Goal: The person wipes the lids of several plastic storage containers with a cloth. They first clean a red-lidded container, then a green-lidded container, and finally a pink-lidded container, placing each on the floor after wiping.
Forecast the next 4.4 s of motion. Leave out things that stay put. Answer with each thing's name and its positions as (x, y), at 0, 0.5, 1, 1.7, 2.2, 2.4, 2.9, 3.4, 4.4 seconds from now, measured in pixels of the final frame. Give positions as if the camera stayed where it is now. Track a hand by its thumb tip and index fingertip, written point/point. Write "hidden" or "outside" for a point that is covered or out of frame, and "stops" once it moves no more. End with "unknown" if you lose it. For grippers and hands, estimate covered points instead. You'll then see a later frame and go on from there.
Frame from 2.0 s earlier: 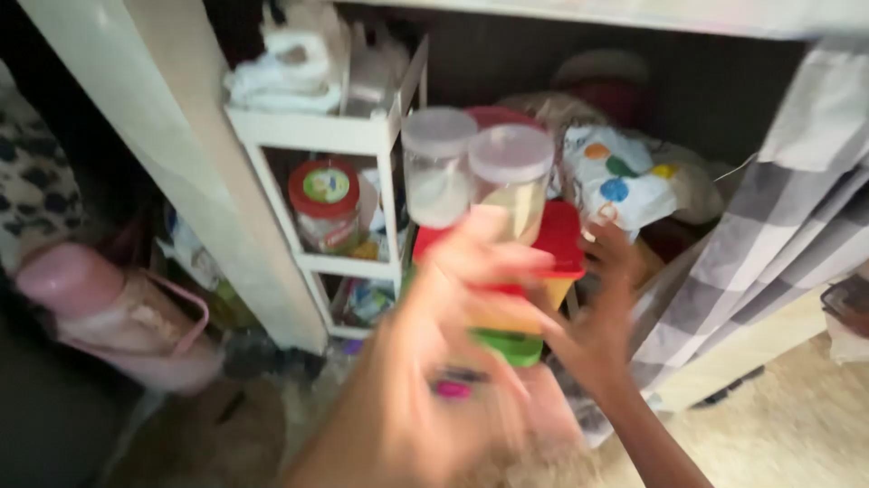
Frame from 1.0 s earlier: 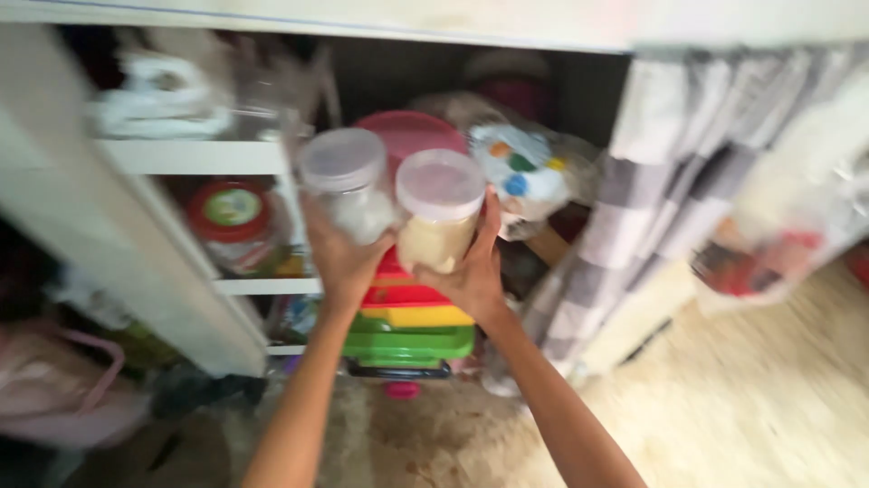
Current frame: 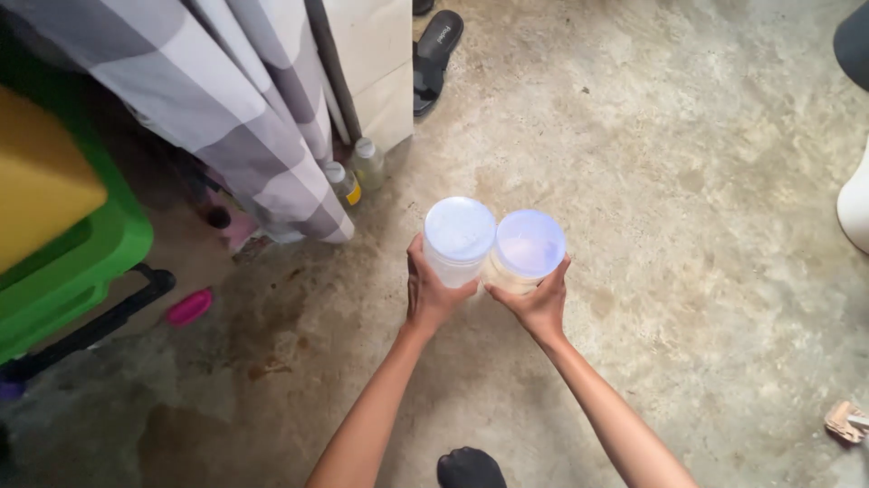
clear jar of white powder: (458, 240) (464, 237) (406, 295) stops
clear jar of beige grains: (525, 252) (519, 242) (508, 267) stops
red rectangular lid: hidden hidden hidden hidden hidden hidden (190, 423) (194, 428) outside
yellow plastic box with red latches: (41, 183) (41, 183) (41, 183) outside (138, 419) (248, 427) (321, 407) (299, 435) (299, 435)
left hand: (479, 281)/(424, 230) (484, 264)/(434, 230) (149, 349)/(98, 356) outside outside outside (190, 419)/(202, 394) (174, 420)/(197, 401) (91, 435)/(119, 413)
right hand: (483, 286)/(550, 243) (479, 265)/(555, 240) (299, 310)/(317, 268) outside (55, 325)/(130, 250) (249, 339)/(287, 277) (376, 325)/(369, 302) (367, 313)/(367, 299) (331, 295)/(331, 261)

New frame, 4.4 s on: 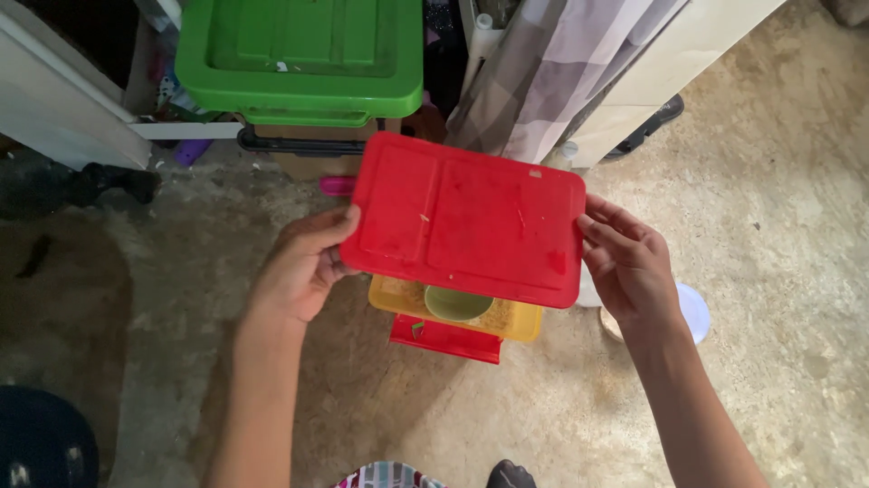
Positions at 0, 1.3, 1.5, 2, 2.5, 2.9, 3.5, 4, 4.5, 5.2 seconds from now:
red rectangular lid: (466, 220) (464, 270) (461, 265) (461, 264) (457, 258) (448, 254) (439, 281) (321, 283) stops
left hand: (353, 214)/(361, 214) (390, 267)/(378, 253) (389, 265)/(376, 252) (421, 253)/(416, 212) (419, 240)/(443, 194) (405, 249)/(445, 193) (403, 259)/(432, 213) (352, 137)/(317, 42) (137, 100)/(52, 7) outside
right hand: (586, 226)/(588, 203) (542, 269)/(554, 239) (546, 264)/(552, 236) (510, 261)/(514, 221) (499, 256)/(497, 209) (485, 245)/(490, 214) (479, 247)/(487, 228) (424, 141)/(419, 115) (240, 47)/(269, 48) unknown

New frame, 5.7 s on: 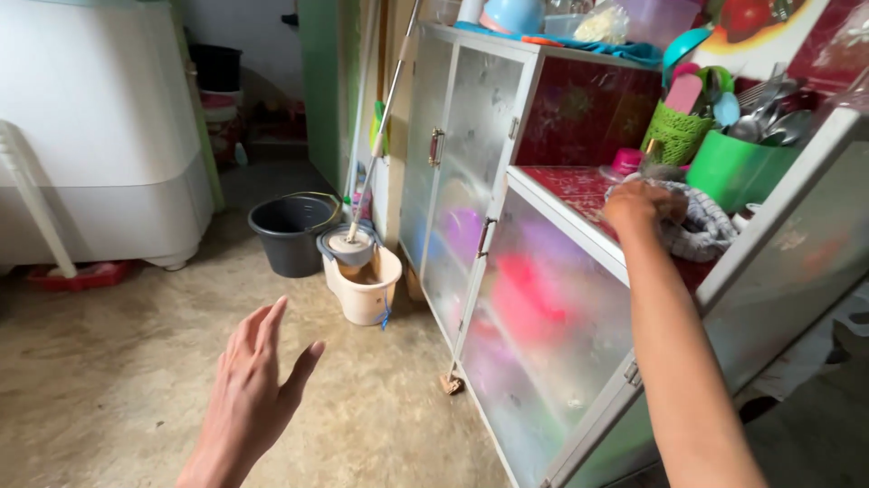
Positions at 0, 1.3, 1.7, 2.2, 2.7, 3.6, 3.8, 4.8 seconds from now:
grey checked cloth: (690, 220) outside outside outside outside outside outside outside
left hand: (321, 348)/(277, 299) outside outside outside outside outside outside outside
right hand: (625, 203)/(637, 208) outside outside outside outside outside outside outside

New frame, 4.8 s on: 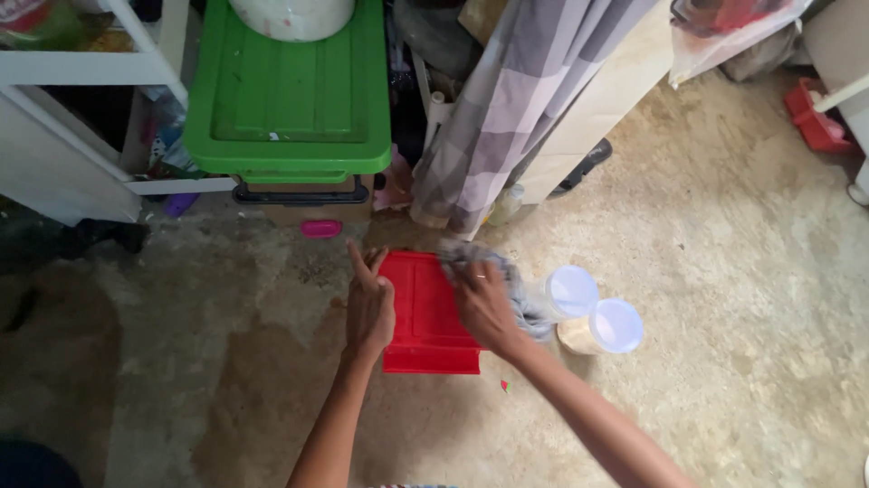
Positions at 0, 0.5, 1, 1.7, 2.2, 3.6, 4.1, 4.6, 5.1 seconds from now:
grey checked cloth: (502, 285) (515, 291) (527, 344) (452, 336) (515, 312) (441, 340) (443, 334) (452, 337) (463, 336)
left hand: (378, 273)/(351, 241) (390, 282)/(352, 243) (375, 286)/(346, 250) (366, 280)/(345, 247) (349, 278)/(352, 246) (352, 266)/(377, 241) (355, 267)/(380, 250) (365, 264)/(390, 250) (371, 266)/(401, 254)
right hand: (451, 283)/(443, 273) (469, 282)/(465, 282) (491, 352)/(489, 327) (408, 338)/(404, 316) (499, 291)/(498, 275) (392, 361)/(390, 356) (385, 352)/(386, 352) (412, 363)/(412, 360) (420, 348)/(418, 340)

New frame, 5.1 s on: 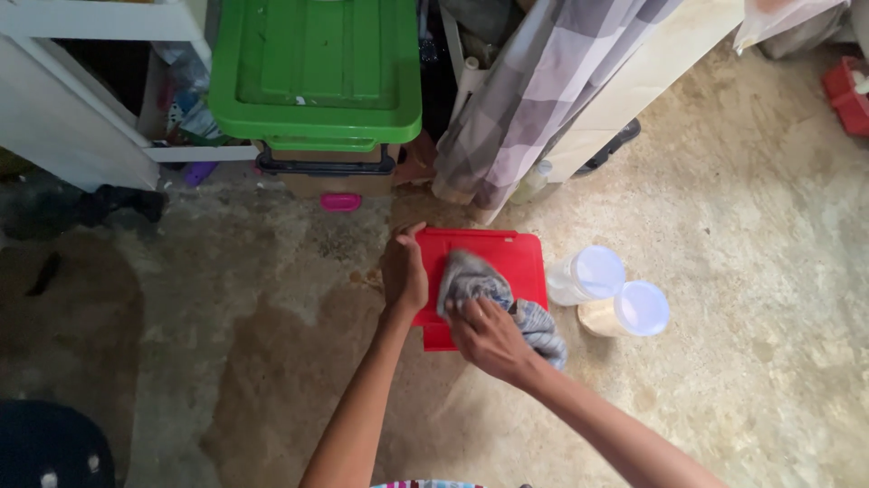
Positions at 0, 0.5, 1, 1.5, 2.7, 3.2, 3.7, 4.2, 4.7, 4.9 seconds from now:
grey checked cloth: (497, 304) (495, 295) (549, 272) (557, 325) (497, 302) (439, 289) (483, 282) (499, 300) (507, 337) (567, 334)
left hand: (400, 230)/(429, 219) (401, 231)/(427, 220) (433, 232)/(422, 224) (426, 234)/(424, 224) (407, 226)/(421, 221) (328, 223)/(362, 213) (411, 239)/(403, 219) (461, 229)/(447, 229) (461, 228)/(445, 239) (461, 225)/(447, 237)
right hand: (452, 315)/(449, 307) (447, 302)/(443, 281) (517, 249)/(516, 238) (540, 293)/(541, 279) (446, 302)/(445, 279) (394, 291)/(394, 277) (447, 250)/(441, 233) (473, 297)/(472, 278) (473, 363)/(474, 365) (545, 356)/(538, 351)

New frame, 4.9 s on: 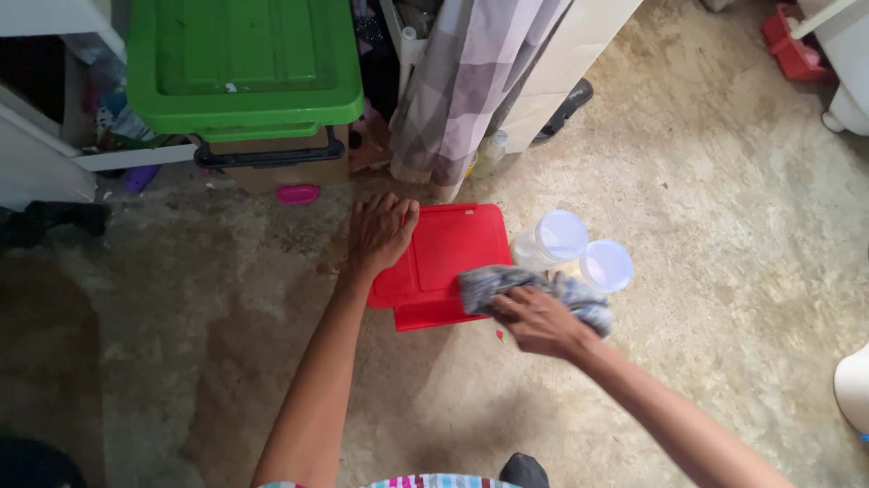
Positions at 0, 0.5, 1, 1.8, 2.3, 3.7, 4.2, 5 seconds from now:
red rectangular lid: (443, 253) (443, 253) (443, 253) (436, 249) (443, 320) (447, 307) (441, 319) (427, 285)
yellow plastic box with red latches: (434, 314) (434, 314) (434, 314) (446, 293) (386, 252) (413, 244) (408, 229) (448, 300)
grey checked cloth: (532, 297) (493, 295) (555, 295) (567, 299) (488, 261) (447, 269) (466, 271) (494, 267)
left hand: (418, 201)/(408, 215) (420, 207)/(411, 208) (443, 315)/(422, 202) (422, 320)/(426, 198) (425, 349)/(413, 293) (414, 304)/(368, 281) (432, 302)/(373, 260) (429, 242)/(400, 236)
right hand: (513, 320)/(506, 316) (468, 320)/(461, 317) (479, 313)/(489, 248) (504, 263)/(516, 240) (444, 288)/(443, 254) (373, 261)/(365, 257) (376, 279)/(376, 267) (468, 235)/(471, 219)

